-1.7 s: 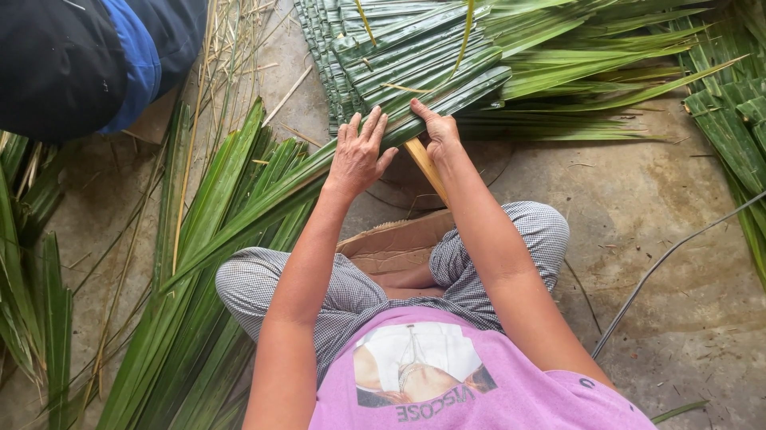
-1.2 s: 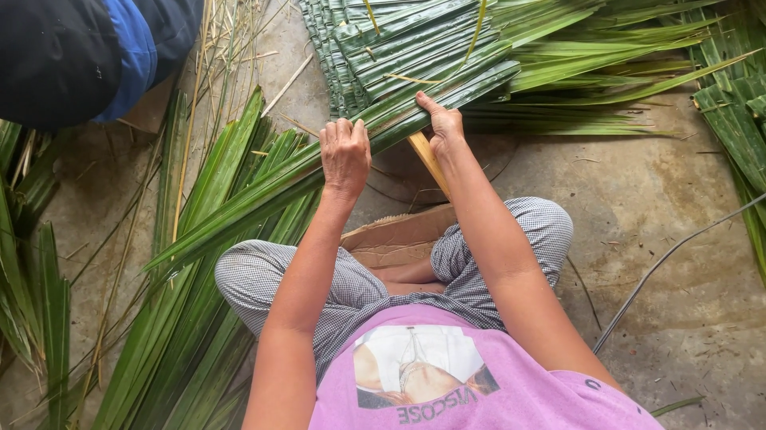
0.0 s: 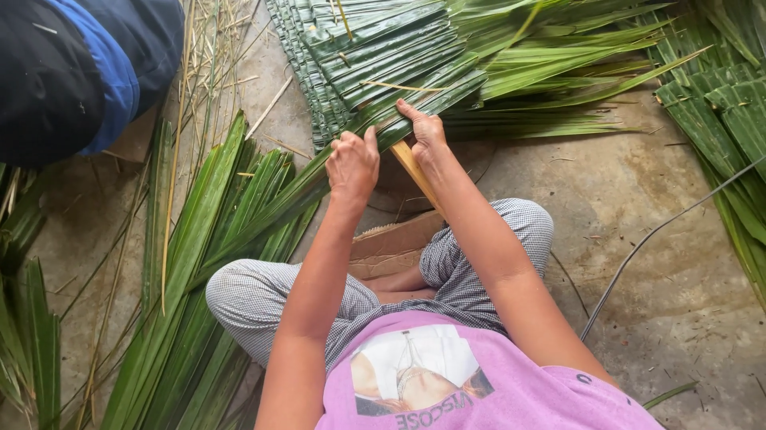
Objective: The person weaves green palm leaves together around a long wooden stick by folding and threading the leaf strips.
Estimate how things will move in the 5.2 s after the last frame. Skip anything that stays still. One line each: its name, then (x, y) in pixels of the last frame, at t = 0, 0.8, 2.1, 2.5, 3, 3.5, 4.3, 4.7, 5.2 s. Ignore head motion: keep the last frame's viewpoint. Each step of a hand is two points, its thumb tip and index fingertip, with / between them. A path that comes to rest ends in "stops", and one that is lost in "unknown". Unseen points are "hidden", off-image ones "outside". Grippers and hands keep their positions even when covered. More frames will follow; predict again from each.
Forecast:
wooden stick with woven palm leaf panel: (385, 69) (382, 76) (364, 90) (365, 89) (361, 86) (365, 87) (367, 90) stops
long green palm leaves: (353, 141) (400, 124) stops
left hand: (374, 132)/(353, 145) (381, 126)/(379, 142) (360, 143)/(360, 148) (360, 145)/(362, 151) (304, 110)/(317, 116) (312, 115)/(326, 124) (318, 127)/(328, 128) (327, 133)/(334, 129) (336, 135)/(338, 137)
right hand: (398, 99)/(408, 106) (394, 115)/(405, 119) (428, 87)/(437, 114) (427, 98)/(434, 110) (424, 109)/(425, 119) (425, 98)/(430, 108) (417, 94)/(422, 104) stops

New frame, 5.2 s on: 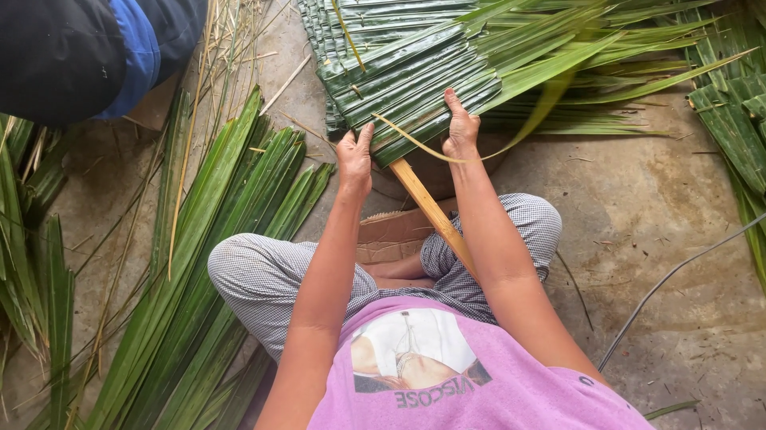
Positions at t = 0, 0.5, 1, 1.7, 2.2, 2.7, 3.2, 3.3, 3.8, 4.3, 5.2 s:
thin yellow-green stitching strip: (563, 84) (563, 84) (563, 84) (563, 84) (448, 90) (308, 21) (579, 182) (620, 186) (627, 253) (620, 316) (605, 357)
left hand: (363, 124)/(365, 126) (367, 131)/(364, 134) (368, 125)/(364, 130) (338, 81)/(336, 73) (357, 59)/(354, 61) (324, 51)/(322, 52) (369, 108)/(368, 110) (368, 105)/(367, 107) (373, 106)/(372, 110) (377, 114)/(373, 118) (363, 118)/(363, 111)
right hand: (447, 89)/(451, 100) (443, 94)/(452, 112) (403, 127)/(408, 134) (390, 120)/(396, 120) (392, 119)/(396, 121) (389, 117)/(395, 120) (392, 112)/(404, 116) (390, 112)/(400, 115) (391, 111)/(405, 116) (393, 114)/(408, 121) (397, 113)/(403, 117)

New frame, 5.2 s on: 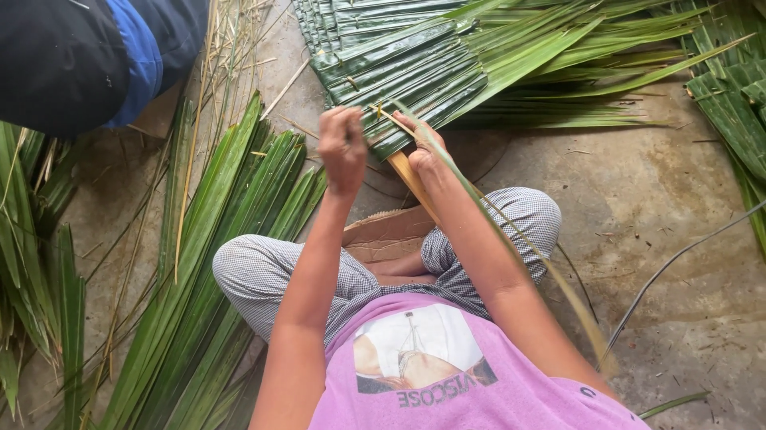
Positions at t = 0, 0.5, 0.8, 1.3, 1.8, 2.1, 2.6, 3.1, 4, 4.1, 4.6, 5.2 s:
thin yellow-green stitching strip: (586, 322) (673, 315) (565, 210) (600, 174) (648, 163) (635, 170) (647, 152) (642, 153) (572, 171) (570, 162) (525, 175) (506, 158)
left hand: (361, 117)/(360, 111) (373, 143)/(378, 137) (386, 174)/(383, 169) (362, 163)/(368, 156) (377, 160)/(380, 153) (383, 165)/(380, 148) (384, 163)/(383, 155) (388, 155)/(391, 157) (378, 137)/(379, 136) (386, 134)/(383, 136) (380, 118)/(376, 121) (352, 104)/(358, 109)

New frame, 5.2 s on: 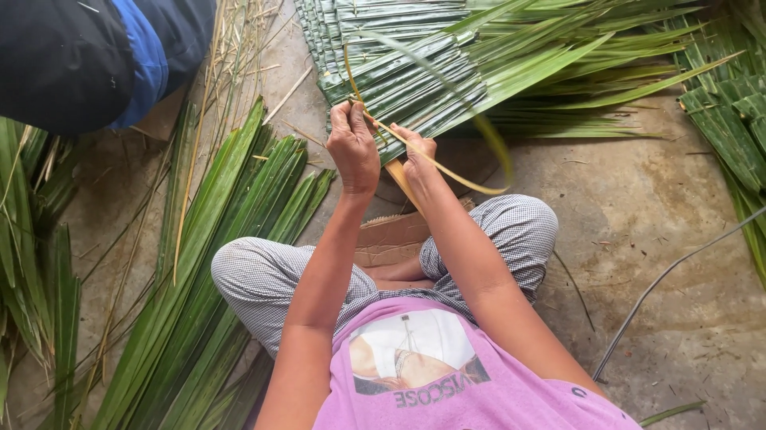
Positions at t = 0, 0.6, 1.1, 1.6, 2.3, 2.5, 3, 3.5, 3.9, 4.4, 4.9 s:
thin yellow-green stitching strip: (505, 161) (382, 20) (355, 48) (363, 43) (364, 49) (369, 50) (373, 49) (387, 52) (423, 107) (417, 99) (435, 85)
left hand: (356, 105)/(362, 110) outside/(345, 17) outside (367, 86)/(364, 87) (369, 91)/(360, 91) (372, 97)/(363, 95) (346, 104)/(350, 104) (396, 155)/(393, 156) (460, 160)/(455, 169) (377, 151)/(395, 130) (398, 159)/(397, 160)
right hand: (391, 122)/(406, 130) (390, 122)/(396, 123) (393, 129)/(395, 128) (391, 131)/(395, 129) (391, 136)/(396, 130) (390, 136)/(397, 130) (391, 131)/(402, 135) (391, 135)/(400, 137) (394, 146)/(406, 154) (396, 139)/(406, 140) (389, 131)/(401, 140)

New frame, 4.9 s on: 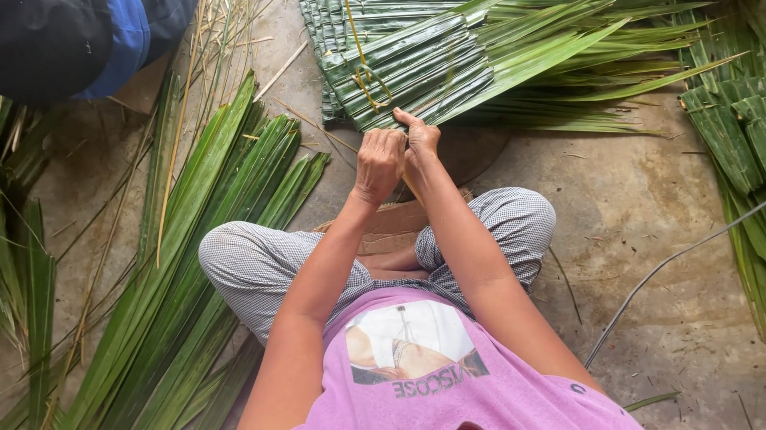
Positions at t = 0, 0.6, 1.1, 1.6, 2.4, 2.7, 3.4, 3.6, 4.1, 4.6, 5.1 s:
wooden stick with woven palm leaf panel: (401, 72) (400, 72) (396, 70) (395, 70) (392, 65) (394, 64) (397, 65) (398, 63) (391, 71) (403, 67) (397, 46)
long green palm leaves: (442, 103) (439, 104) (434, 102) (434, 103) (430, 97) (431, 96) (434, 98) (434, 97) (427, 107) (439, 104) (437, 78)
thin yellow-green stitching strip: (448, 60) (530, 88) (497, 101) (475, 105) (549, 101) (556, 109) (579, 107) (578, 83) (578, 143) stops
left hand: (405, 136)/(404, 137) (475, 209)/(479, 201) (416, 135)/(434, 115) (430, 171)/(445, 153) (461, 211)/(472, 203) (465, 215)/(475, 207) (474, 215)/(483, 206) (471, 219)/(482, 203) (405, 194)/(396, 186) (442, 199)/(447, 206) (434, 166)/(440, 171)
right hand: (394, 108)/(406, 119) (395, 109)/(406, 120) (395, 121)/(393, 115) (393, 105)/(406, 113) (392, 103)/(406, 109) (392, 103)/(406, 110) (396, 104)/(411, 110) (397, 101)/(409, 111) (433, 89)/(431, 107) (495, 188)/(475, 180) (531, 183)/(499, 174)

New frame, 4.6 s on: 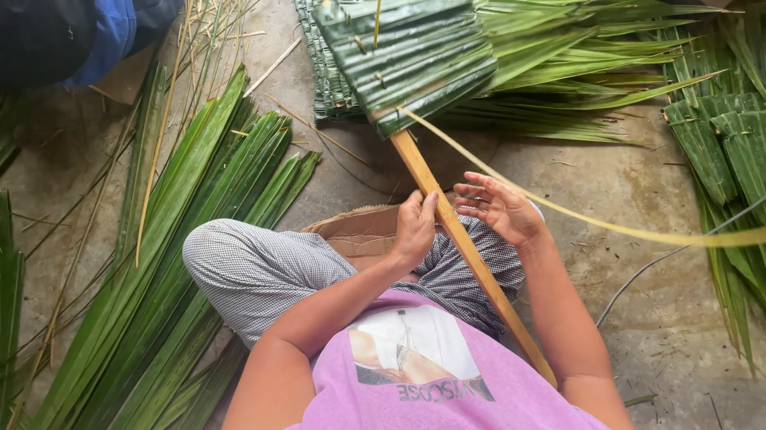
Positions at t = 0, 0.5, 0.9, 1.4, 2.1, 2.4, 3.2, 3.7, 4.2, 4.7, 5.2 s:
wooden stick with woven palm leaf panel: (402, 53) (396, 32) (407, 37) (408, 54) stops
long green palm leaves: (436, 93) (434, 68) (440, 73) (445, 81) stops
long green palm leaves: (156, 215) (156, 215) (156, 215) (156, 215) (156, 215) (156, 215) (170, 256) (174, 244) (169, 241) (161, 231) (140, 228)
left hand: (434, 191)/(438, 198) (427, 158)/(432, 164) (432, 164)/(439, 169) (324, 179)/(323, 175) (235, 216)/(223, 208) (245, 220)/(233, 208) (207, 198)/(198, 188) (215, 198)/(198, 188) (201, 202)/(207, 203) (192, 183)/(190, 181) (211, 186)/(204, 181)
right hand: (487, 181)/(467, 174) (521, 178)/(490, 169) (513, 184)/(510, 162) (515, 160)/(512, 151) (524, 163)/(518, 157) (527, 163)/(520, 159) (529, 162)/(521, 157) (536, 161)/(528, 157) (535, 159)/(526, 156) (536, 157)/(527, 153) (428, 206)/(411, 209)

